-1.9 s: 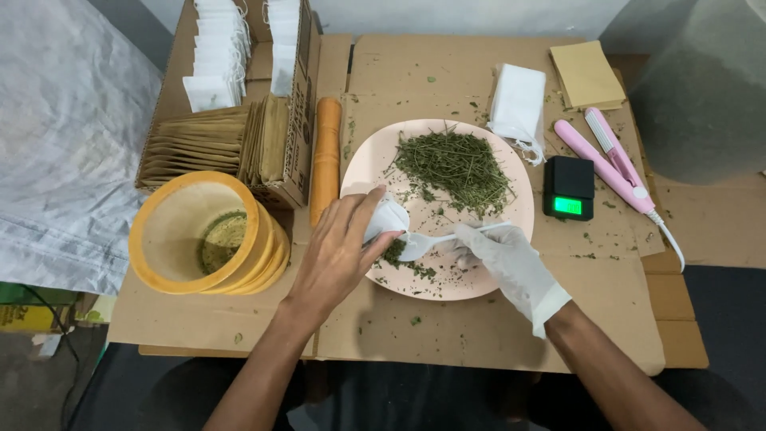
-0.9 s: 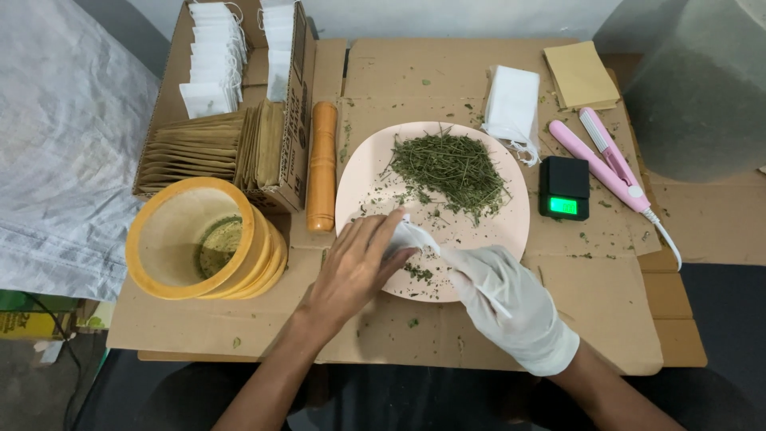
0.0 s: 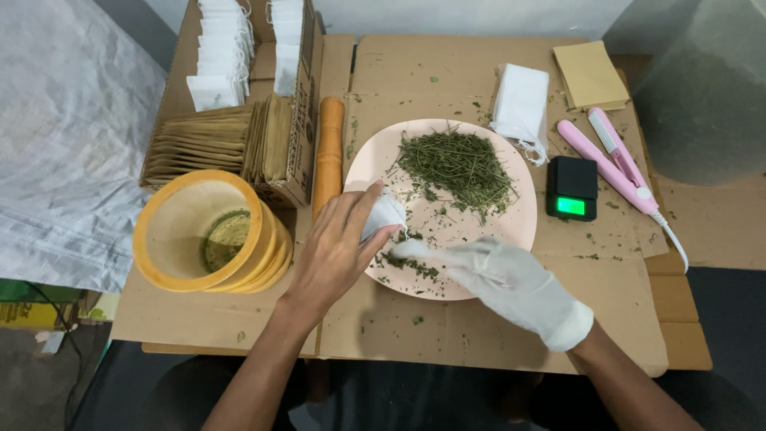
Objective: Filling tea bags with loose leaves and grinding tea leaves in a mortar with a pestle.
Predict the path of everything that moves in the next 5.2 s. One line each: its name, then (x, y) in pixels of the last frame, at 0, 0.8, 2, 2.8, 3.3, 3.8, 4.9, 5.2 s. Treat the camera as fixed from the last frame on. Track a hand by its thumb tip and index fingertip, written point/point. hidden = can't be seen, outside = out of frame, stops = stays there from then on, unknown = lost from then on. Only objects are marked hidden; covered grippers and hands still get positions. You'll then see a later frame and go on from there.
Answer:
white plastic spoon: (437, 255) (456, 232) (464, 233) (461, 243) (477, 253) (464, 263) (470, 219) (457, 236)
white drawstring tea bag: (382, 218) (381, 216) (400, 229) (380, 220) (378, 216) (380, 215) (381, 220) (391, 229)
left hand: (395, 229)/(383, 187) (395, 226)/(383, 184) (411, 253)/(405, 205) (393, 228)/(381, 187) (391, 225)/(378, 185) (393, 225)/(379, 184) (395, 235)/(383, 192) (405, 247)/(399, 208)
right hand: (451, 266)/(430, 260) (458, 238)/(456, 222) (479, 239)/(472, 228) (462, 239)/(463, 230) (499, 244)/(487, 243) (497, 248)/(489, 255) (485, 212)/(477, 203) (470, 237)/(460, 229)

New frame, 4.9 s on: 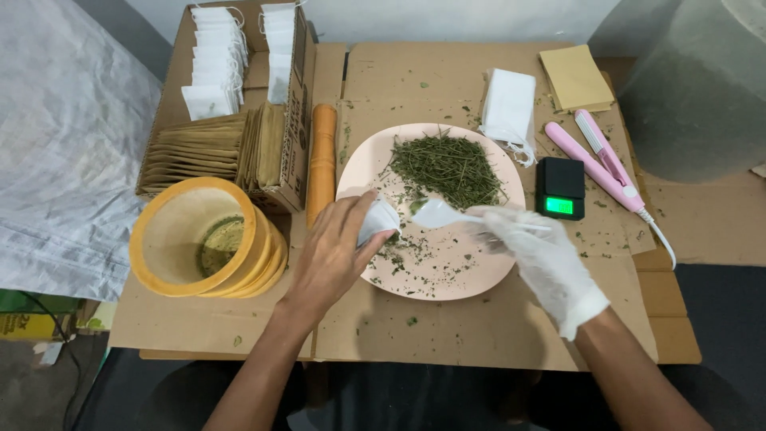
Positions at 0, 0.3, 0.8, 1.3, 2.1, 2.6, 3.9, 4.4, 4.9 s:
white plastic spoon: (462, 218) (449, 235) (456, 227) (431, 236) (395, 255) (437, 251) (474, 215) (460, 211) (452, 212)
white drawstring tea bag: (376, 221) (386, 230) (376, 224) (365, 213) (360, 205) (356, 204) stops
left hand: (390, 235)/(377, 194) (399, 248)/(394, 210) (386, 239)/(378, 200) (374, 223)/(363, 184) (373, 216)/(355, 179) (371, 217)/(351, 178) stops
right hand: (476, 211)/(468, 203) (462, 235)/(453, 229) (469, 252)/(468, 229) (434, 240)/(428, 225) (399, 258)/(391, 243) (439, 260)/(441, 251) (474, 226)/(471, 211) (470, 219)/(466, 202) (466, 224)/(456, 207)

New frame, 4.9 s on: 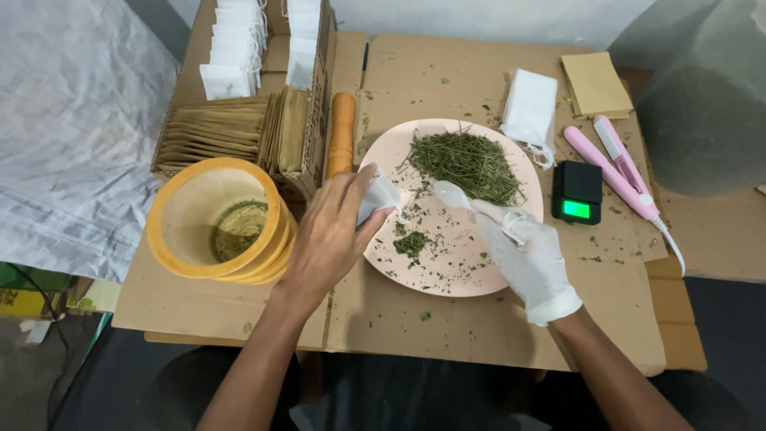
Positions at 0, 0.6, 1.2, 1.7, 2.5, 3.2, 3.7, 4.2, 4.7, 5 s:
white plastic spoon: (474, 210) (453, 208) (463, 211) (463, 204) (450, 225) (445, 205) (443, 192) (439, 183) (437, 197) (431, 199)
right hand: (488, 223)/(478, 205) (458, 212)/(445, 199) (470, 223)/(463, 202) (468, 214)/(448, 202) (450, 246)/(439, 226) (453, 217)/(447, 196) (474, 195)/(453, 179) (442, 184)/(434, 177) (437, 179)/(427, 175) (451, 169)/(441, 162)

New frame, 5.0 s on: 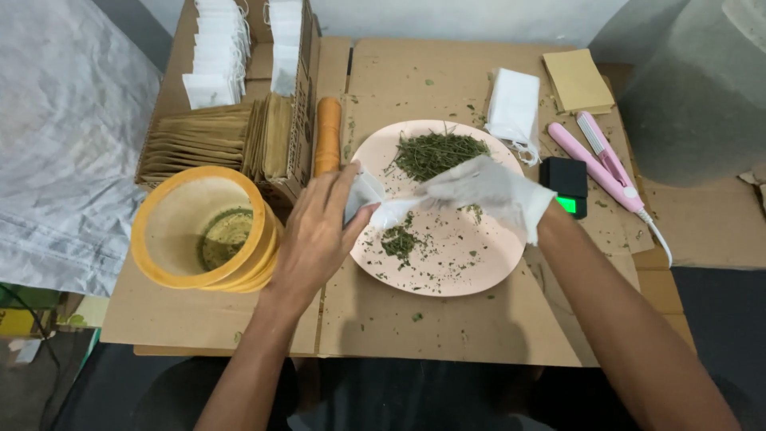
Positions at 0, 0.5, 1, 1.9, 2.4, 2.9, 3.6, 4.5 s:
white plastic spoon: (419, 201) (447, 218) (452, 186) (443, 180) (480, 202) (519, 219) (488, 227) (468, 230)
white drawstring tea bag: (363, 195) (365, 195) (369, 197) (366, 195) (370, 197) (369, 199) (390, 216) (383, 209)
left hand: (377, 207)/(357, 168) (377, 210)/(359, 168) (380, 209)/(363, 169) (378, 209)/(361, 169) (379, 210)/(363, 170) (380, 212)/(365, 170) (400, 229)/(389, 190) (392, 223)/(383, 183)
right hand: (437, 170)/(428, 164) (464, 181)/(457, 183) (466, 185)/(459, 175) (446, 182)/(441, 170) (478, 214)/(474, 200) (532, 231)/(525, 216) (476, 230)/(475, 215) (477, 239)/(473, 225)

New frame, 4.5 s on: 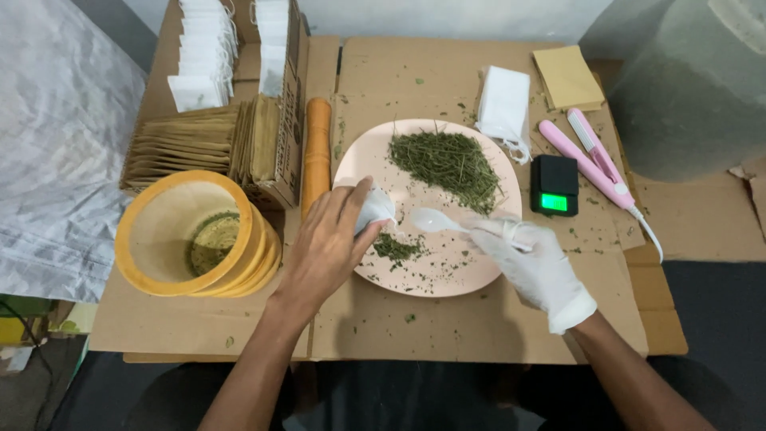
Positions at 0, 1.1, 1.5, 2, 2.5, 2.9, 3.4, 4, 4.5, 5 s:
white plastic spoon: (460, 229) (447, 213) (448, 214) (521, 234) (479, 244) (469, 253) (460, 260) (430, 265) (415, 264) (405, 259)
white drawstring tea bag: (373, 210) (375, 211) (368, 206) (366, 208) (372, 212) (370, 209) (366, 207) (354, 204) (348, 198) (350, 198)
left hand: (383, 223)/(373, 183) (384, 224)/(372, 184) (377, 220)/(366, 182) (377, 221)/(362, 180) (382, 224)/(370, 185) (382, 220)/(368, 179) (380, 220)/(364, 180) (367, 217)/(350, 175) (364, 211)/(343, 168) (365, 211)/(344, 170)
right hand: (469, 237)/(464, 223) (456, 222)/(436, 207) (448, 224)/(442, 210) (531, 246)/(519, 232) (487, 247)/(484, 233) (477, 265)/(471, 248) (480, 267)/(466, 253) (447, 272)/(440, 264) (441, 274)/(426, 263) (416, 266)/(403, 250)

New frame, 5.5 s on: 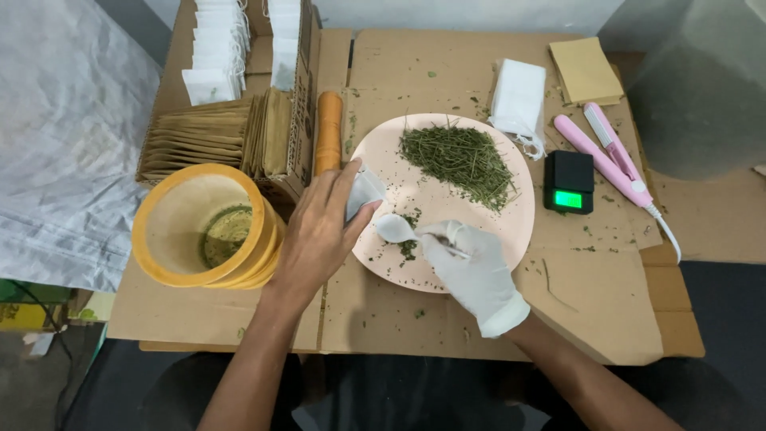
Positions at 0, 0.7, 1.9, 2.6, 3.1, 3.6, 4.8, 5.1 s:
white plastic spoon: (416, 237) (422, 213) (456, 177) (469, 196) (492, 214) (447, 264) (456, 224) (462, 227)
white drawstring tea bag: (364, 192) (369, 196) (373, 198) (376, 197) (374, 203) (379, 196) (391, 220) (391, 219)
left hand: (377, 206)/(358, 163) (380, 207)/(363, 166) (383, 210)/(369, 169) (388, 212)/(374, 169) (385, 216)/(371, 173) (388, 211)/(380, 168) (411, 244)/(407, 201) (405, 236)/(401, 193)
right hand: (423, 237)/(420, 230) (423, 209)/(421, 206) (457, 176)/(452, 169) (471, 207)/(464, 198) (497, 215)/(498, 204) (459, 283)/(452, 269) (468, 234)/(460, 222) (473, 243)/(469, 225)

